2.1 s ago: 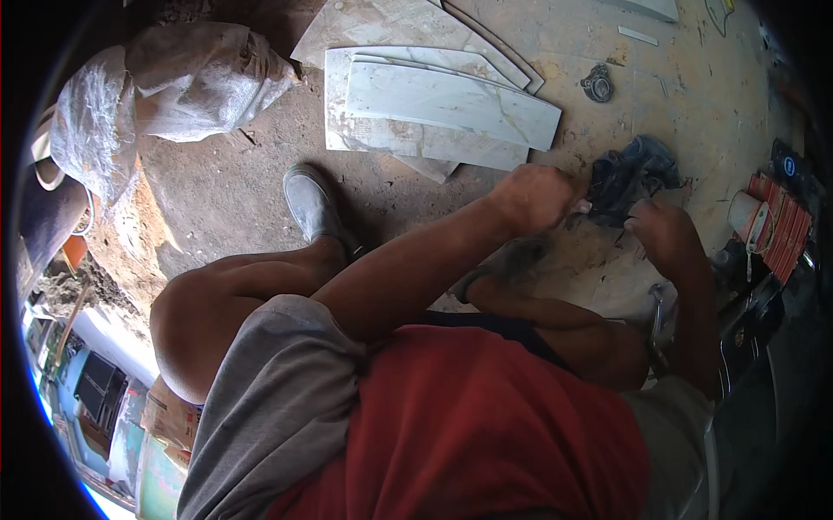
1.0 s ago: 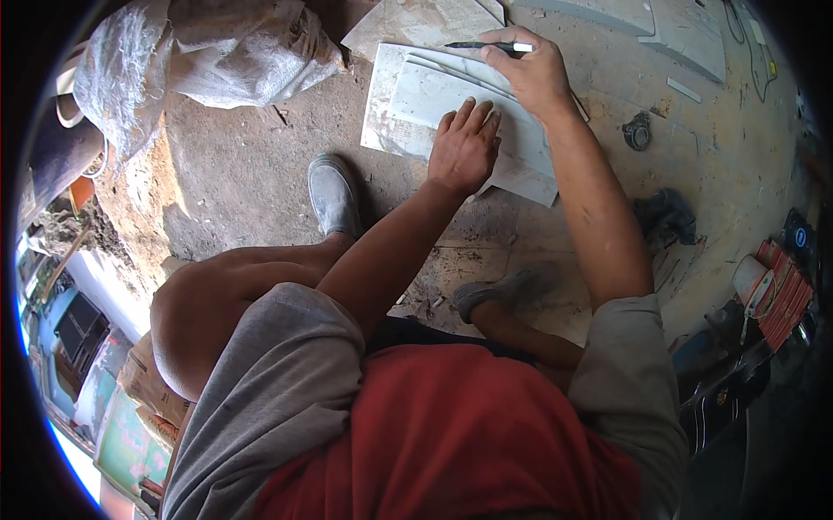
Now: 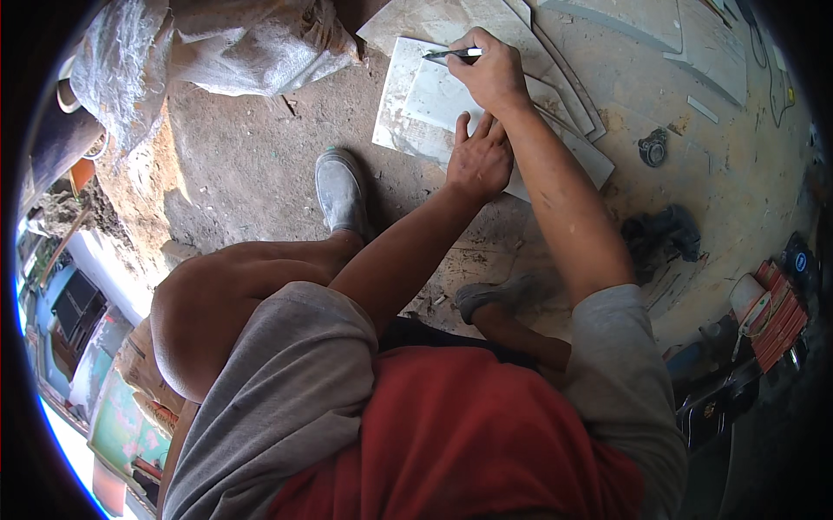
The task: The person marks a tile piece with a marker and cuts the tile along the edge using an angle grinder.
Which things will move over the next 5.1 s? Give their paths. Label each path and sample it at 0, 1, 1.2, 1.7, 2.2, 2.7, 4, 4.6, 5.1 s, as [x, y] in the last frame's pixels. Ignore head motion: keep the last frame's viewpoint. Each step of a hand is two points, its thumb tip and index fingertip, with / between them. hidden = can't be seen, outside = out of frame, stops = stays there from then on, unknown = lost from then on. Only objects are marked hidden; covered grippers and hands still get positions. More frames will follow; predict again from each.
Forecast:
black marker with white end: [453, 53] [564, 108] [600, 135] [654, 183] [584, 167] [432, 137] [462, 146] [533, 181] [579, 207]
left hand: [506, 153]/[513, 129] [502, 148]/[511, 119] [500, 150]/[511, 118] [499, 147]/[510, 119] [475, 48]/[481, 37] [426, 67]/[408, 50] [419, 63]/[395, 50] [418, 68]/[397, 58] [431, 72]/[406, 59]
right hand: [449, 59]/[458, 50] [562, 111]/[569, 104] [598, 139]/[607, 133] [651, 185]/[658, 180] [584, 169]/[592, 161] [432, 142]/[440, 135] [463, 148]/[470, 147] [534, 185]/[541, 182] [581, 211]/[588, 209]

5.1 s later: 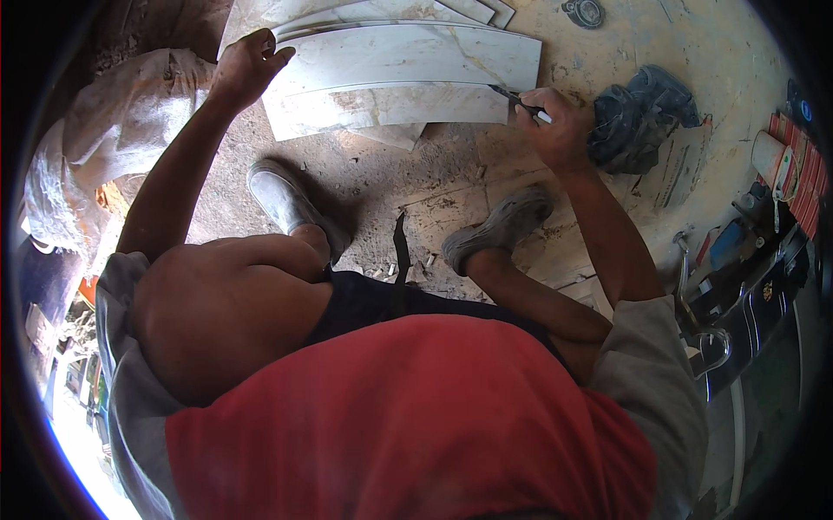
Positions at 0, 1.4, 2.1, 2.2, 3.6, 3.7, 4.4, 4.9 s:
black marker with white end: [519, 103] [361, 89] [334, 146] [333, 146] [323, 126] [321, 126] [247, 39] [264, 34]
small white marker cap: hidden [285, 104] [288, 161] [287, 161] hidden hidden hidden hidden
left hand: [292, 52]/[266, 55] [295, 115]/[302, 100] [297, 172]/[303, 161] [297, 172]/[303, 160] [298, 146]/[303, 132] [297, 146]/[304, 135] [262, 56]/[276, 51] [276, 55]/[279, 50]
right hand: [523, 107]/[530, 100] [364, 98]/[375, 82] [342, 152]/[353, 139] [340, 151]/[351, 138] [325, 122]/[338, 123] [324, 121]/[335, 123] [527, 55]/[553, 54] [531, 49]/[554, 57]

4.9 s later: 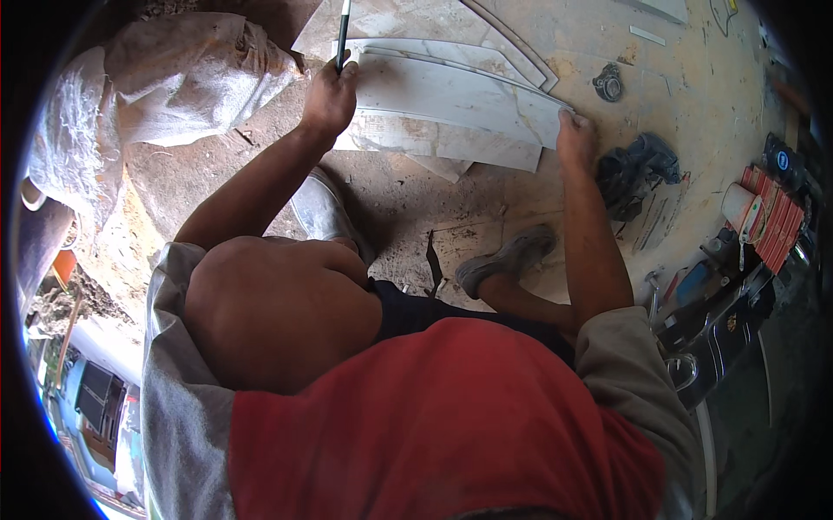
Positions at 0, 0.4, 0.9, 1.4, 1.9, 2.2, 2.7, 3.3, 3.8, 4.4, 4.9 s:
black marker with white end: [342, 39] hidden hidden hidden hidden [294, 8] [335, 51] [337, 43] [337, 42] [329, 47] [333, 47]
long white marble-look tile strip: [458, 92] [436, 22] [497, 29] [522, 40] [436, 35] [456, 63] [467, 111] [466, 99] stops
left hand: [353, 64]/[348, 59] outside outside outside outside [312, 20]/[318, 14] [347, 79]/[354, 71] [348, 71]/[350, 63] stops
right hand: [561, 112]/[574, 119] [557, 24]/[583, 32] [534, 4]/[550, 10] [564, 11]/[561, 16] [578, 35]/[578, 39] [586, 85]/[579, 84] [584, 130]/[577, 131] [577, 124]/[572, 123] stops

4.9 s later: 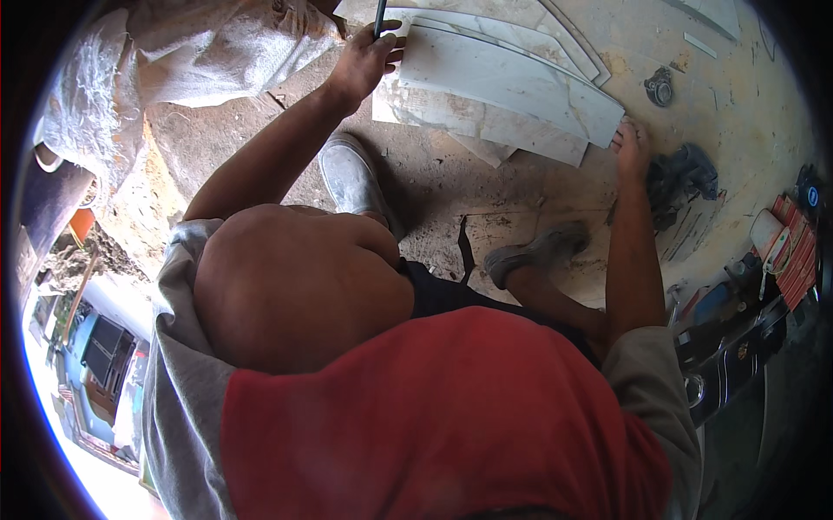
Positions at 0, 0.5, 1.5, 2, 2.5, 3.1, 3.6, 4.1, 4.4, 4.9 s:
left hand: [393, 35]/[400, 27] [381, 39]/[387, 29] [380, 42]/[387, 32] [382, 42]/[389, 30] [390, 45]/[393, 32] [387, 48]/[394, 34] [385, 43]/[390, 27] [386, 46]/[389, 28] stops
right hand: [626, 122]/[621, 118] [614, 128]/[617, 121] [611, 128]/[620, 117] [612, 134]/[620, 118] [616, 139]/[621, 122] [616, 137]/[620, 122] [616, 133]/[620, 116] [613, 136]/[616, 118] stops

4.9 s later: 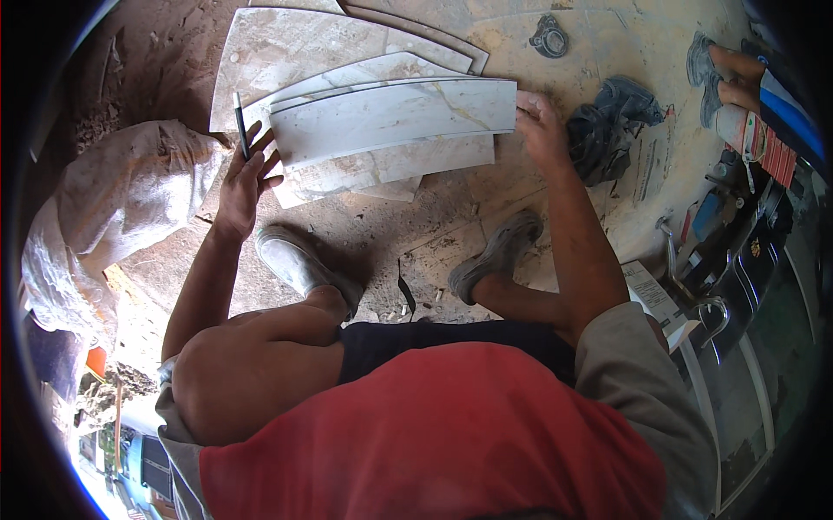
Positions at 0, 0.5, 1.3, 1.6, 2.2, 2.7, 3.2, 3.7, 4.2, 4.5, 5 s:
right hand: [518, 117]/[518, 96] [520, 118]/[516, 99] [500, 121]/[500, 106] [502, 121]/[500, 111] [502, 115]/[499, 107] [499, 112]/[503, 101] [502, 112]/[503, 102] [511, 100]/[515, 96] [508, 102]/[511, 102] [507, 102]/[510, 102] [513, 105]/[512, 99]

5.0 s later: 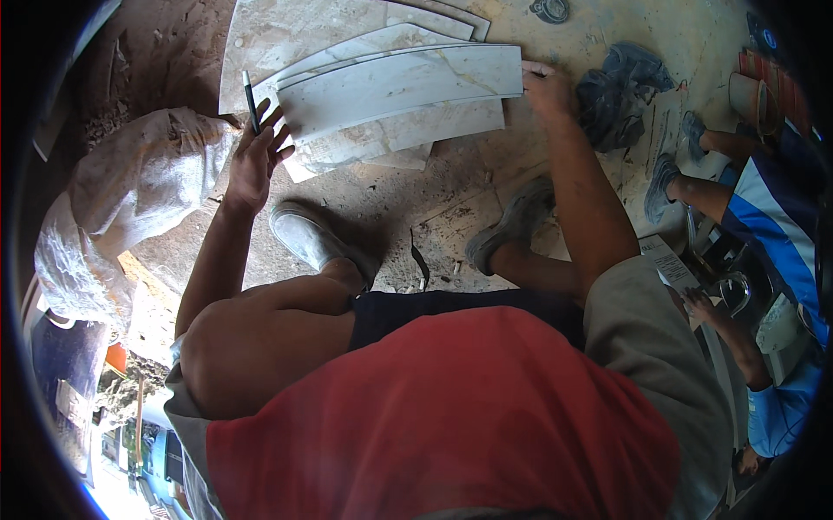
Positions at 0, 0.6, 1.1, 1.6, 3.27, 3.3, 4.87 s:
black marker with white end: [251, 104] [255, 102] [262, 106] [258, 107] [239, 116] [240, 116] hidden
long white marble-look tile strip: [398, 83] [401, 82] [406, 82] [402, 85] [403, 84] [404, 84] outside
left hand: [270, 127]/[271, 103] [273, 126]/[272, 101] [279, 129]/[278, 102] [274, 130]/[272, 104] [258, 135]/[266, 114] [259, 135]/[267, 115] [167, 33]/[173, 35]
right hand: [522, 75]/[520, 69] [531, 73]/[524, 64] [534, 75]/[528, 68] [531, 74]/[525, 69] [519, 76]/[521, 74] [519, 77]/[522, 76] outside

